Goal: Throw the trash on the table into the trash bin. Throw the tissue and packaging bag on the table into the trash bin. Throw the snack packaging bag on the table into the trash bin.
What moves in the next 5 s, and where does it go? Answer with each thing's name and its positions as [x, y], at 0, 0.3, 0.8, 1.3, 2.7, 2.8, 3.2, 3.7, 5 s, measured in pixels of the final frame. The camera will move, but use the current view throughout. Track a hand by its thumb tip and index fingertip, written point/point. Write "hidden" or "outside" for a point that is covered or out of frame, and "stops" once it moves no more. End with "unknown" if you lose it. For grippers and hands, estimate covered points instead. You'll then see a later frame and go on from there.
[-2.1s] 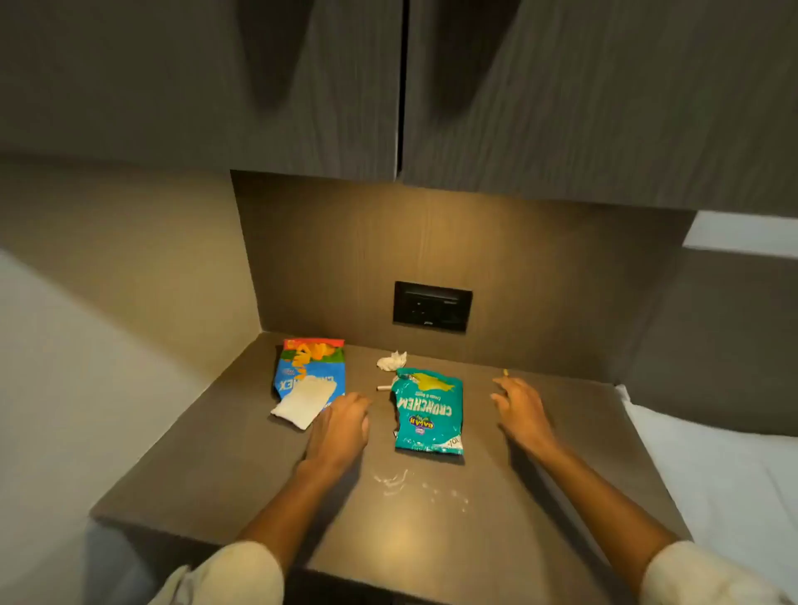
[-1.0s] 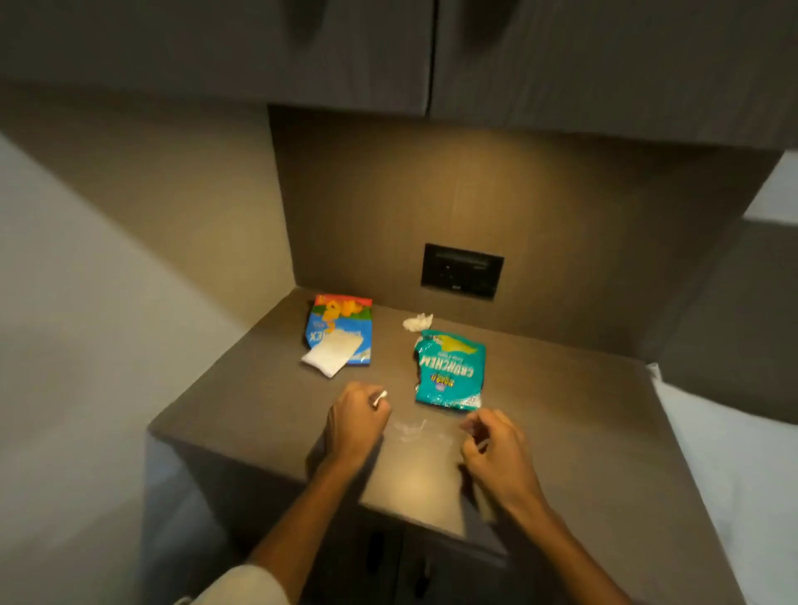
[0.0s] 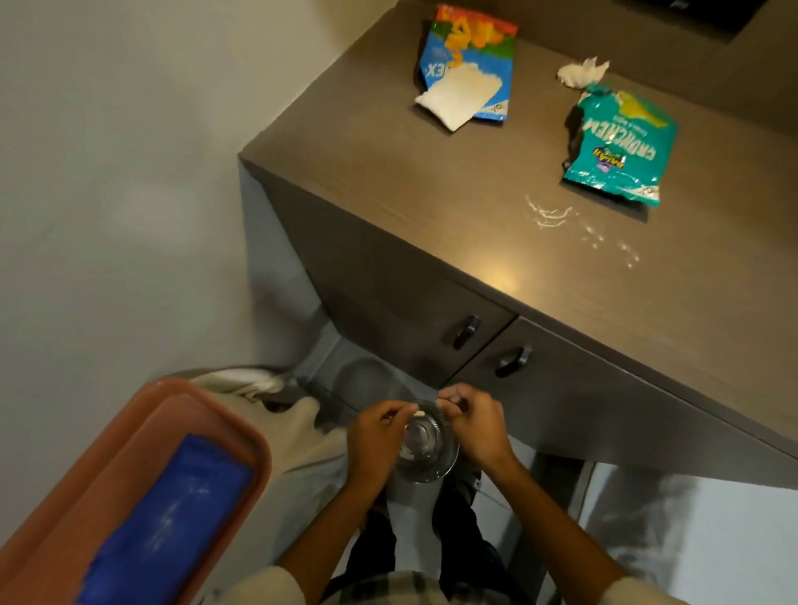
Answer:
blue snack bag: [471, 60] [471, 60] [471, 60] [471, 60] [471, 60] [471, 60] [471, 60] [471, 60] [386, 128]
teal snack bag: [621, 145] [621, 145] [621, 145] [621, 145] [621, 145] [621, 145] [621, 145] [621, 145] [456, 128]
flat white tissue: [459, 95] [459, 95] [459, 95] [474, 93] [398, 439] hidden hidden hidden hidden
crumpled white tissue: [581, 72] [581, 72] [581, 72] [571, 72] [418, 433] hidden hidden hidden hidden
small white stick: [418, 413] [485, 368] [635, 268] stops
left hand: [410, 409]/[412, 412] [520, 303]/[524, 286] [609, 229]/[606, 218] [468, 124]/[449, 83] [404, 443]/[402, 452] [398, 447]/[400, 453] [384, 344]/[386, 330] [463, 126]/[461, 118] [402, 198]/[387, 200]
right hand: [442, 403]/[437, 401] [593, 293]/[591, 280] [714, 233]/[711, 235] [589, 72]/[589, 73] [443, 438]/[441, 444] [449, 439]/[445, 443] [437, 359]/[422, 349] [614, 161]/[610, 144] [476, 160]/[481, 130]

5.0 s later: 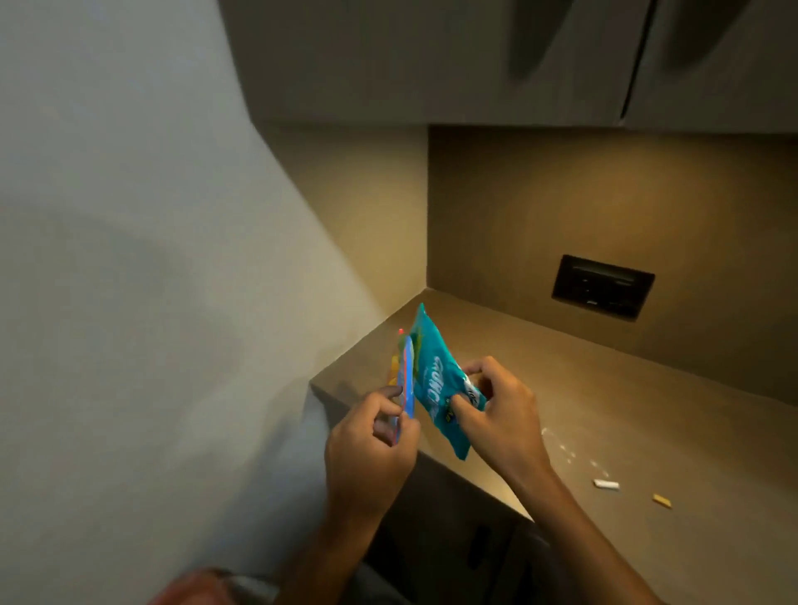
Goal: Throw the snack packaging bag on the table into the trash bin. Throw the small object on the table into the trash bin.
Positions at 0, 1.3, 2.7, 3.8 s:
blue snack bag: [404, 378] outside stops
teal snack bag: [441, 380] outside stops
small white stick: [606, 484] hidden [588, 492] hidden
left hand: [410, 418]/[401, 419] outside [597, 503]/[590, 495] outside
right hand: [452, 398]/[453, 384] outside [628, 485]/[627, 484] outside

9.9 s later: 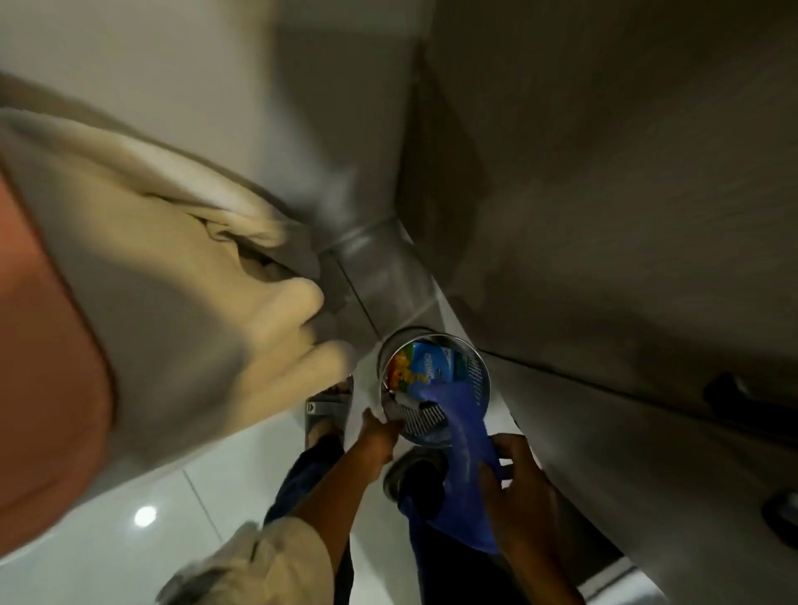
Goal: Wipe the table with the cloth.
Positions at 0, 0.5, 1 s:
blue cloth: [466, 464] [334, 559] hidden
left hand: [401, 415]/[380, 407] [273, 517]/[268, 405] unknown
right hand: [477, 462]/[481, 448] outside unknown

